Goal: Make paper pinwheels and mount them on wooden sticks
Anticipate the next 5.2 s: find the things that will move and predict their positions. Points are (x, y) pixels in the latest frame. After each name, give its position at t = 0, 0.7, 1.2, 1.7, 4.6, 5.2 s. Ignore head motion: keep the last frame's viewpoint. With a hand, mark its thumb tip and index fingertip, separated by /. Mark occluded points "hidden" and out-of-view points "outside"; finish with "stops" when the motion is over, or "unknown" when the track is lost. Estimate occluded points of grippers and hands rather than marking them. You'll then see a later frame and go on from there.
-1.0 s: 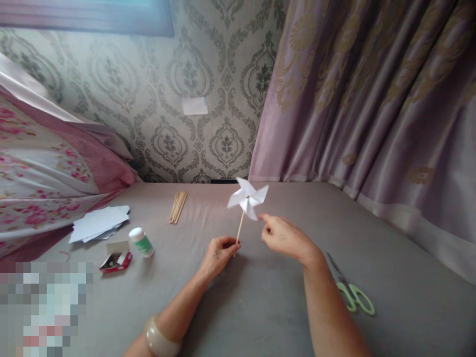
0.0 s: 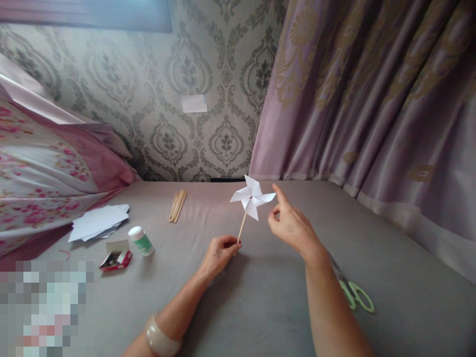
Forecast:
white paper pinwheel on a wooden stick: (249, 203) (217, 192) (218, 191) (266, 192) (328, 197) (328, 197)
left hand: (242, 245)/(242, 247) (235, 232)/(234, 235) (238, 232)/(235, 234) (242, 240)/(239, 241) (240, 241)/(240, 244) (238, 243)/(240, 245)
right hand: (274, 220)/(270, 196) (230, 240)/(232, 243) (231, 238)/(232, 239) (281, 232)/(280, 231) (350, 218)/(356, 217) (338, 247)/(335, 245)

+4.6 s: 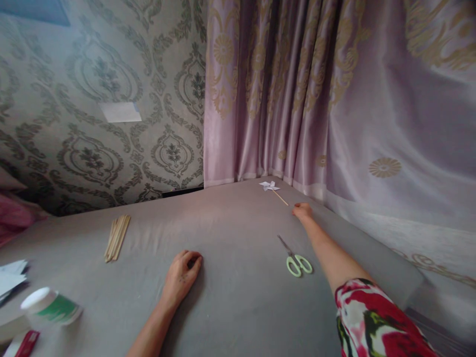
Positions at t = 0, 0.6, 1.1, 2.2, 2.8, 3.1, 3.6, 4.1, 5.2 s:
green-handled scissors: (293, 257) (293, 257) (291, 259) (249, 271) (249, 271) (248, 271) (248, 270) (249, 271) (253, 271)
left hand: (200, 258)/(202, 260) (199, 260)/(202, 261) (199, 262)/(202, 262) (165, 300)/(170, 298) (130, 327)/(132, 336) (134, 323)/(135, 333) (134, 308)/(140, 338) (145, 310)/(159, 311) outside
right hand: (290, 206)/(294, 203) (285, 232)/(283, 231) (286, 251)/(284, 248) (246, 264)/(238, 258) (245, 265)/(239, 260) (245, 264)/(239, 260) (244, 265)/(239, 261) (245, 265)/(239, 261) (246, 267)/(243, 261)

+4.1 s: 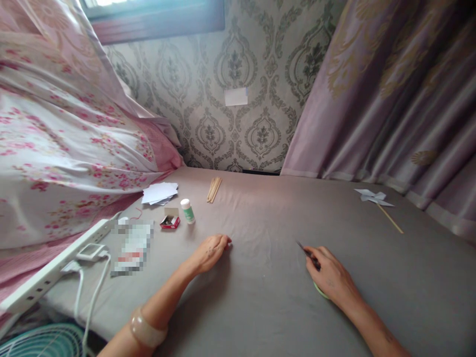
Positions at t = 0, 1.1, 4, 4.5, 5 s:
green-handled scissors: (314, 264) (319, 267) hidden (317, 270) (327, 241)
square white paper sheet: hidden hidden (152, 197) (249, 215) (280, 217)
left hand: (227, 237)/(232, 244) (173, 226)/(183, 242) (156, 207)/(153, 206) (249, 223)/(245, 222) (280, 224)/(275, 224)

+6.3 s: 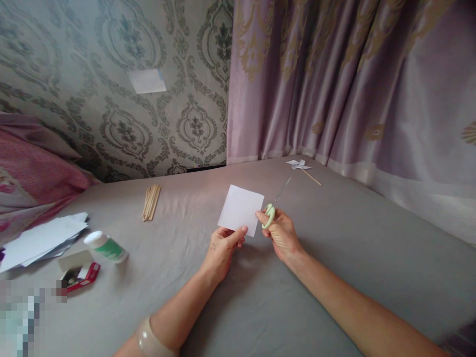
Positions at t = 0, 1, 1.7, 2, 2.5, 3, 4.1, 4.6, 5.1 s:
green-handled scissors: (273, 207) (256, 237) (249, 246) (249, 245) (250, 244) stops
square white paper sheet: (241, 210) (212, 200) (220, 199) (221, 199) (221, 198) (220, 199) (219, 198) (219, 199) (224, 201)
left hand: (249, 228)/(244, 231) (224, 213)/(218, 220) (230, 214)/(227, 216) (232, 215)/(229, 216) (231, 214)/(228, 216) (231, 214)/(229, 216) (230, 213)/(228, 217) (230, 212)/(229, 217) (235, 216)/(233, 220)
right hand: (255, 214)/(266, 214) (244, 250)/(262, 257) (240, 257)/(252, 274) (240, 256)/(251, 271) (242, 257)/(254, 272) (241, 256)/(256, 270) (240, 257)/(256, 268) stops

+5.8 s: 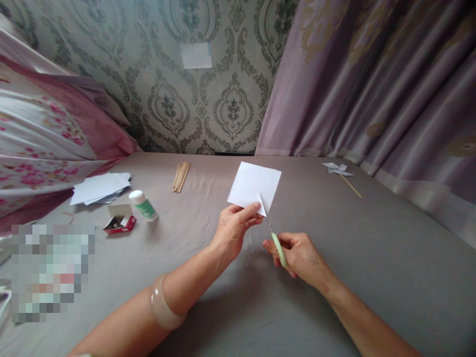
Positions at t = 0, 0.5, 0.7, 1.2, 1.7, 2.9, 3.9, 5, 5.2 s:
green-handled scissors: (272, 232) (300, 214) (317, 209) (316, 210) (322, 212) (272, 237) (272, 236) stops
square white paper sheet: (254, 187) (251, 188) (264, 202) (271, 212) (275, 208) (251, 182) stops
left hand: (263, 205)/(258, 208) (247, 202)/(245, 199) (255, 215)/(257, 209) (261, 210)/(259, 209) (277, 227)/(274, 223) (260, 203)/(253, 205) stops
right hand: (259, 244)/(274, 258) (282, 219)/(284, 230) (290, 212)/(295, 216) (289, 215)/(297, 218) (293, 212)/(301, 216) (264, 242)/(266, 262) (260, 243)/(272, 263) stops

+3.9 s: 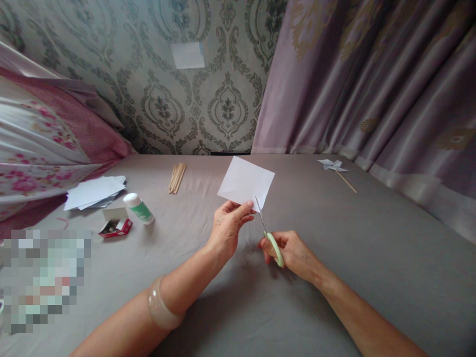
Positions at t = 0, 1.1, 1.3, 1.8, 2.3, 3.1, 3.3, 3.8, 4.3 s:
green-handled scissors: (267, 234) (268, 232) (268, 232) (269, 231) (269, 230) (268, 235) (294, 211) (298, 211) (301, 213)
square white paper sheet: (246, 183) (244, 183) (246, 183) (249, 185) (248, 185) (241, 181) (244, 188) (265, 209) (270, 203)
left hand: (256, 203)/(250, 206) (255, 202)/(248, 206) (256, 204)/(249, 207) (259, 206)/(251, 210) (259, 205)/(251, 209) (241, 199)/(233, 204) (237, 202)/(234, 203) (249, 212)/(248, 210) (261, 214)/(259, 211)
right hand: (256, 242)/(268, 261) (254, 242)/(272, 259) (254, 242)/(269, 258) (256, 239)/(271, 256) (256, 239)/(271, 256) (255, 247)/(266, 253) (280, 212)/(279, 223) (276, 216)/(280, 216) (280, 216)/(282, 216)

